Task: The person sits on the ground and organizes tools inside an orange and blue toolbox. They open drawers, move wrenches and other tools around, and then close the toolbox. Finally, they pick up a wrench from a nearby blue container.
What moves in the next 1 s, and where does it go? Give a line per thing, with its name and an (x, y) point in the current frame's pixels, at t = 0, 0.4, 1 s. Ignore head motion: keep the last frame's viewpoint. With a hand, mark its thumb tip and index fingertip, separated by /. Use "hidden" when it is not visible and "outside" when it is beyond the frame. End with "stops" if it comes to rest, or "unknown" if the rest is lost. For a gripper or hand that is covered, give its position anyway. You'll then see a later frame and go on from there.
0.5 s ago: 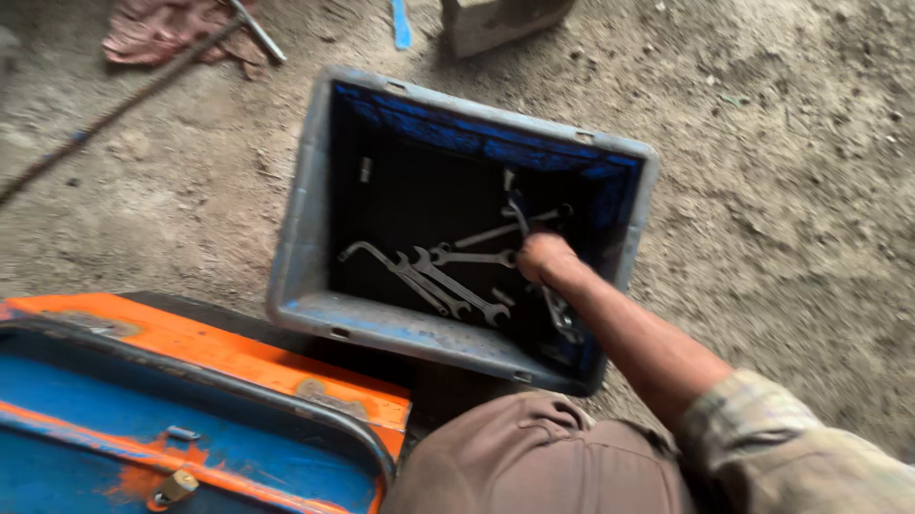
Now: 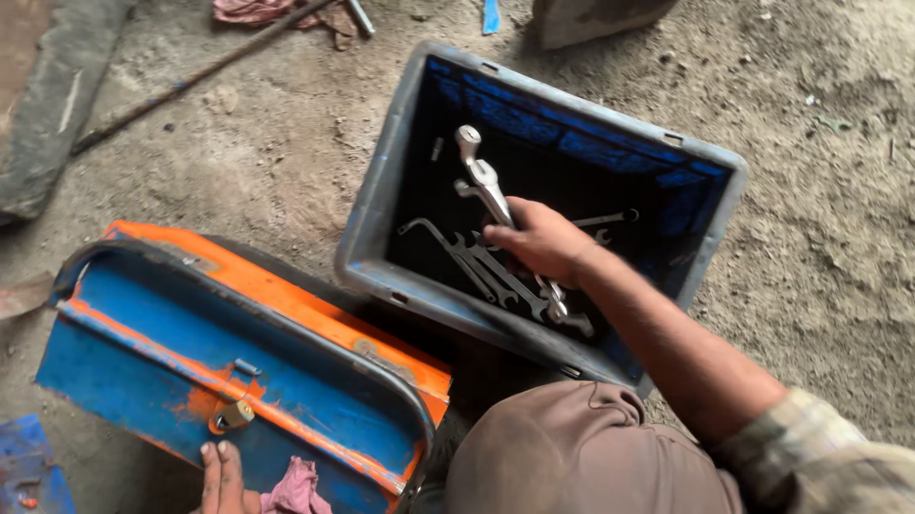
bunch of steel wrenches: (512, 231) (540, 242) (535, 227)
long steel ring spanner: (509, 221) (528, 235) (490, 248)
left hand: (237, 480)/(224, 453) (237, 482)/(221, 478) (231, 492)/(220, 449)
right hand: (492, 235)/(490, 233) (522, 237)/(515, 233) (515, 221)/(509, 207)

